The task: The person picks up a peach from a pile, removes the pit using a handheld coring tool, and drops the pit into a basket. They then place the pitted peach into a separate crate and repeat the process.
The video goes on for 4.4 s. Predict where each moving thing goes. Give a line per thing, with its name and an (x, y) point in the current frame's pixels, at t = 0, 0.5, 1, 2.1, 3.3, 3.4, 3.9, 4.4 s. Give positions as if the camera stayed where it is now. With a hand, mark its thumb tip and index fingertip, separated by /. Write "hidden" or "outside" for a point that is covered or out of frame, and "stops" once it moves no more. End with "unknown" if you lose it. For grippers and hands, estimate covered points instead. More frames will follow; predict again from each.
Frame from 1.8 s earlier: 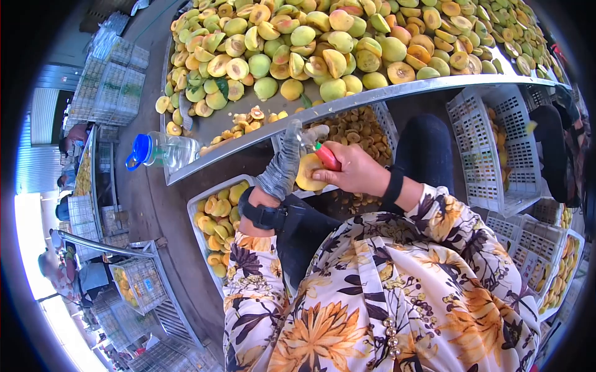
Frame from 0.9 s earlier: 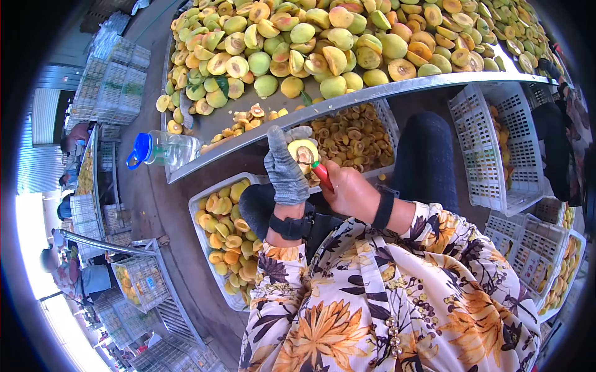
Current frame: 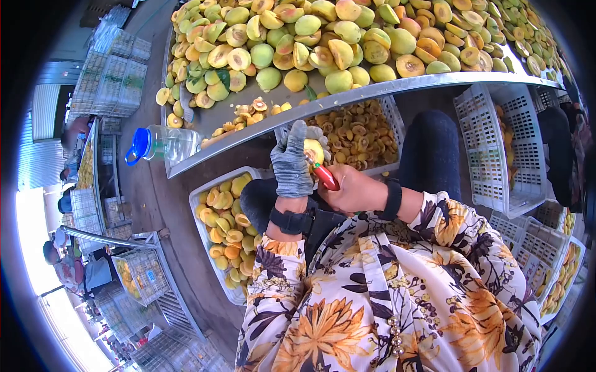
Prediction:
red-handled coring tool: (324, 176) (323, 179) (317, 176) (357, 143) (358, 136) (349, 148) (341, 164) (336, 166)
yellow peach half: (313, 153) (310, 162) (299, 148) hidden hidden hidden hidden hidden
yellow peach half: (295, 80) (295, 80) (295, 80) (294, 72) (315, 140) (314, 139) (326, 142) (320, 147)
green leaf: (310, 92) (310, 92) (310, 92) (312, 82) (303, 137) (303, 137) (316, 142) (332, 123)
left hand: (297, 124)/(312, 132) (298, 130)/(313, 142) (274, 126)/(301, 130) (301, 78)/(284, 66) (277, 116)/(318, 120) (275, 118)/(316, 120) (288, 118)/(324, 122) (291, 121)/(321, 124)
right hand: (324, 194)/(328, 193) (324, 206)/(321, 207) (321, 204)/(312, 204) (358, 156)/(363, 149) (359, 148)/(364, 141) (349, 160)/(355, 150) (344, 177)/(345, 166) (340, 177)/(342, 169)

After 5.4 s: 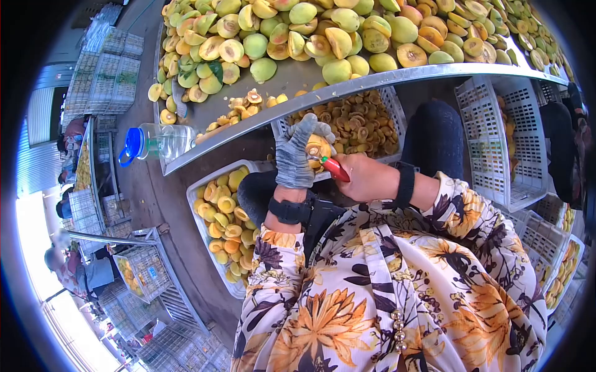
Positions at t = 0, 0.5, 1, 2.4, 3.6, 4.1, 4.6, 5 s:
red-handled coring tool: (333, 167) (327, 167) (352, 137) (333, 136) (325, 157) (329, 149) (324, 157) (315, 168)
yellow peach half: (318, 151) (314, 148) (222, 198) hidden hidden hidden hidden hidden
yellow-green peach half: (231, 50) (231, 50) (231, 50) (306, 123) (311, 130) (309, 129) (308, 129) (300, 148)
left hand: (307, 119)/(316, 122) (297, 115)/(315, 126) (219, 187)/(208, 179) (267, 100)/(301, 94) (284, 104)/(300, 104) (279, 105)/(305, 99) (289, 108)/(302, 103) (288, 117)/(307, 122)
right hand: (338, 183)/(336, 179) (329, 196)/(323, 193) (364, 141)/(364, 132) (333, 151)/(342, 138) (322, 173)/(324, 162) (329, 171)/(328, 166) (327, 185)/(327, 181) (319, 186)/(318, 177)

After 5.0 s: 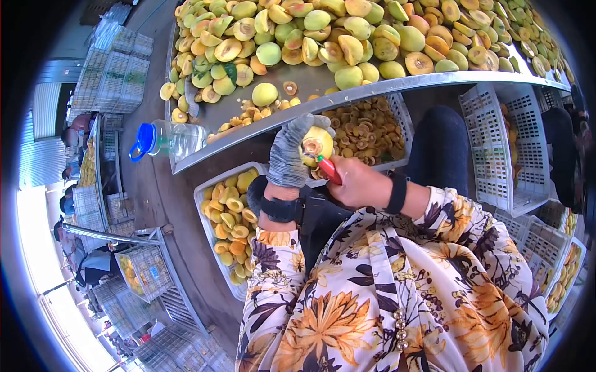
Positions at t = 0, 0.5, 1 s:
red-handled coring tool: (328, 168) (323, 177) (326, 181)
left hand: (304, 117)/(322, 123) (292, 122)/(310, 126) (296, 129)/(301, 124)
right hand: (331, 185)/(330, 176) (326, 206)/(323, 202) (323, 194)/(322, 194)

